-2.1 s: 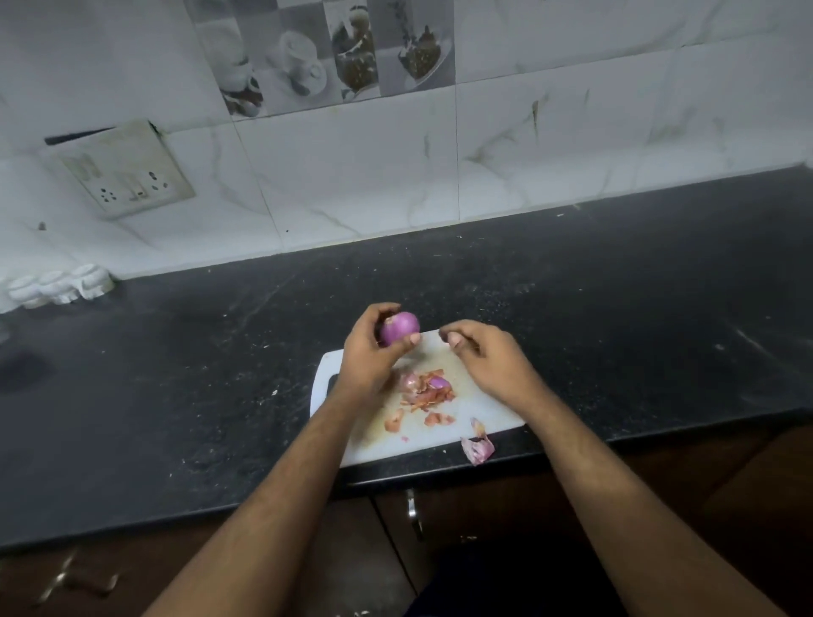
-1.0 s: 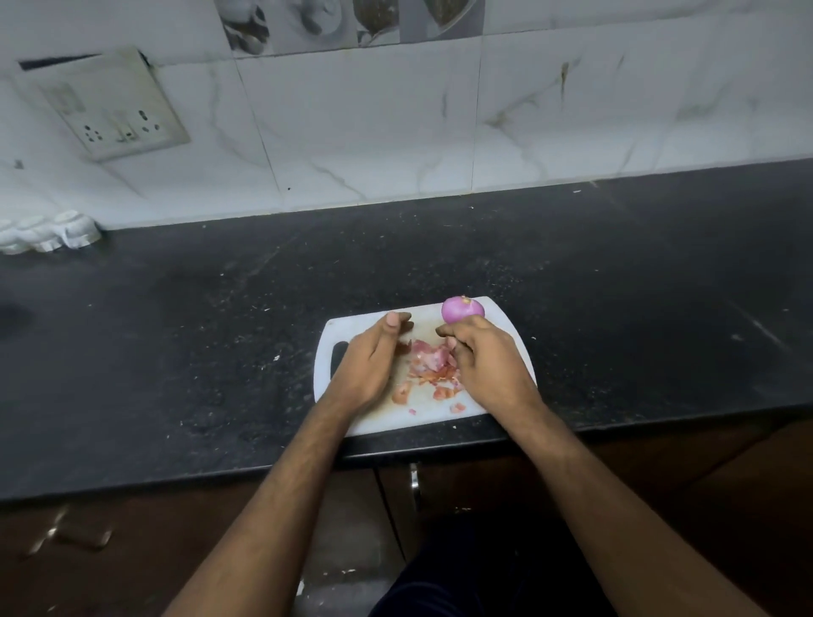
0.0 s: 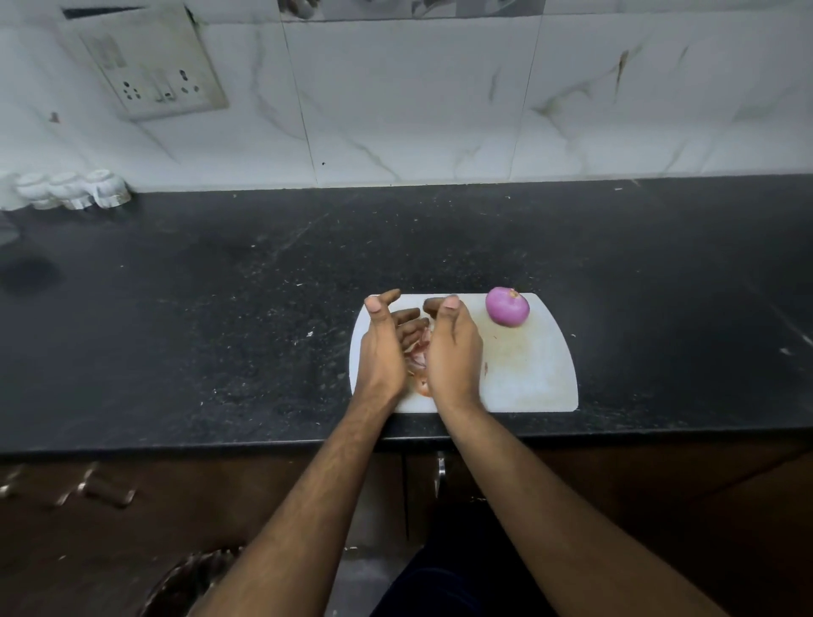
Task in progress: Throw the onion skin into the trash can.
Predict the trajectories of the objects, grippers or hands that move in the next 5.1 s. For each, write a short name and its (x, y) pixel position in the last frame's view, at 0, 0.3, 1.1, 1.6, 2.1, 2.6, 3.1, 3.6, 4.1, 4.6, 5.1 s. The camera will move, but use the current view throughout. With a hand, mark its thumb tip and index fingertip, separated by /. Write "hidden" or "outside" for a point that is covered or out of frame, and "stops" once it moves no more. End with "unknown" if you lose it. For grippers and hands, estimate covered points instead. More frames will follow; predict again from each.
bunch of onion skins: (418, 356) (426, 359) (451, 339) (508, 344) (509, 343) (502, 354) (480, 368) (490, 345) (377, 395) (257, 535) (227, 571)
left hand: (365, 293)/(400, 289) (361, 297)/(390, 283) (387, 297)/(418, 301) (440, 345)/(438, 344) (494, 372)/(493, 341) (450, 368)/(454, 351) (447, 359)/(448, 340) (433, 353)/(442, 354) (308, 409)/(310, 401) outside outside
right hand: (457, 298)/(428, 305) (444, 294)/(429, 305) (450, 339)/(446, 339) (523, 301)/(507, 299) (534, 308)/(518, 303) (531, 316)/(513, 310) (464, 364)/(467, 344) (502, 343)/(483, 345) (348, 390)/(331, 379) (158, 557)/(137, 592) (132, 583)/outside

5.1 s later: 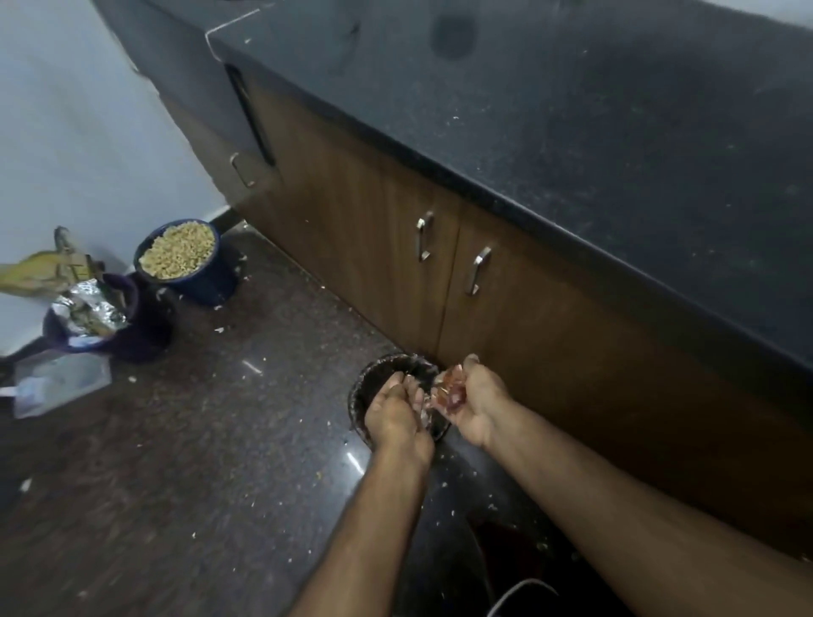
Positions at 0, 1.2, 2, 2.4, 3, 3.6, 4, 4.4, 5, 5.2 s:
bunch of onion skins: (447, 388) (401, 394) stops
left hand: (401, 386)/(408, 372) (463, 379)/(496, 372) outside outside outside outside outside outside outside outside
right hand: (465, 362)/(442, 370) (612, 364)/(549, 384) outside outside outside outside outside outside outside outside

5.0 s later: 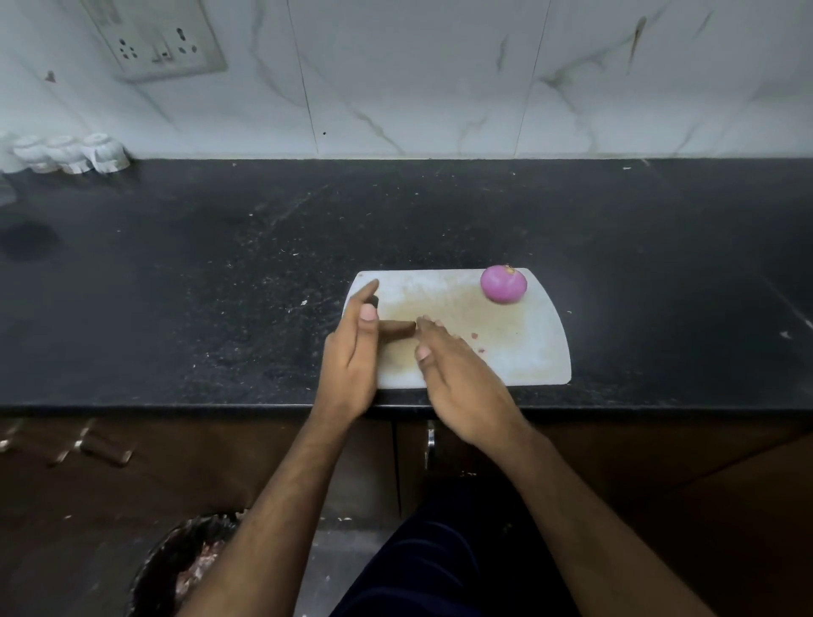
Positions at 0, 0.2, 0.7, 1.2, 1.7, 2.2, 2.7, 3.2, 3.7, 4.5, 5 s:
small onion skin scraps: (417, 348) (419, 347) (427, 365) (501, 328) (489, 338) (485, 344) (482, 343) (482, 339) (393, 373) (206, 445) (111, 537)
left hand: (371, 304)/(382, 284) (351, 301)/(368, 282) (376, 304)/(389, 292) (429, 344)/(422, 311) (444, 340)/(431, 342) (444, 339)/(435, 339) (440, 334)/(423, 317) (438, 328)/(427, 332) (419, 312)/(418, 328) (179, 441)/(175, 438) (72, 592)/(64, 570)
right hand: (422, 346)/(420, 314) (448, 328)/(434, 306) (446, 370)/(425, 371) (501, 315)/(502, 312) (495, 327)/(484, 317) (500, 353)/(481, 333) (485, 340)/(482, 338) (485, 329)/(489, 336) (499, 315)/(496, 328) (214, 438)/(196, 437) (116, 538)/(111, 525)

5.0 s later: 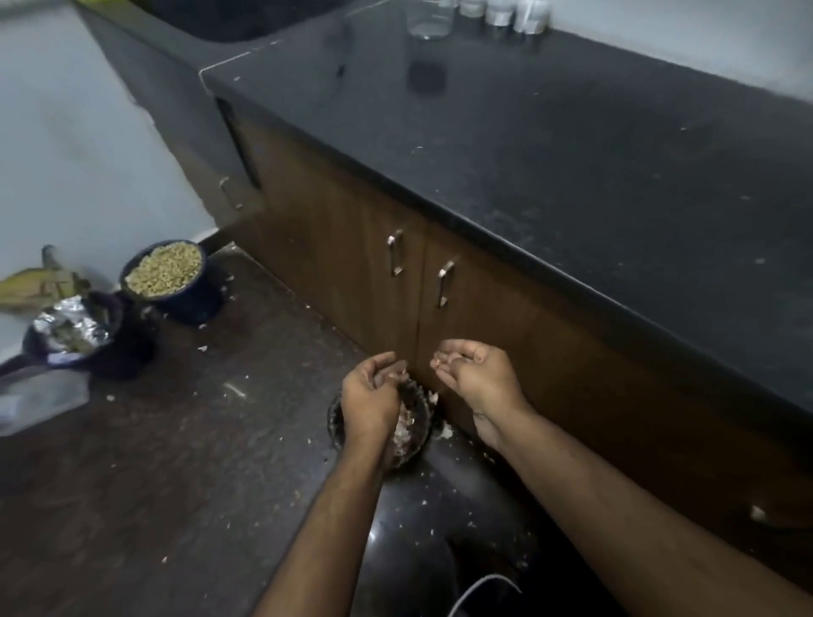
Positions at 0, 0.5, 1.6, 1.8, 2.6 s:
left hand: (396, 382)/(400, 362) (401, 342)/(406, 333) outside outside outside
right hand: (444, 367)/(438, 353) (456, 336)/(448, 331) outside outside outside

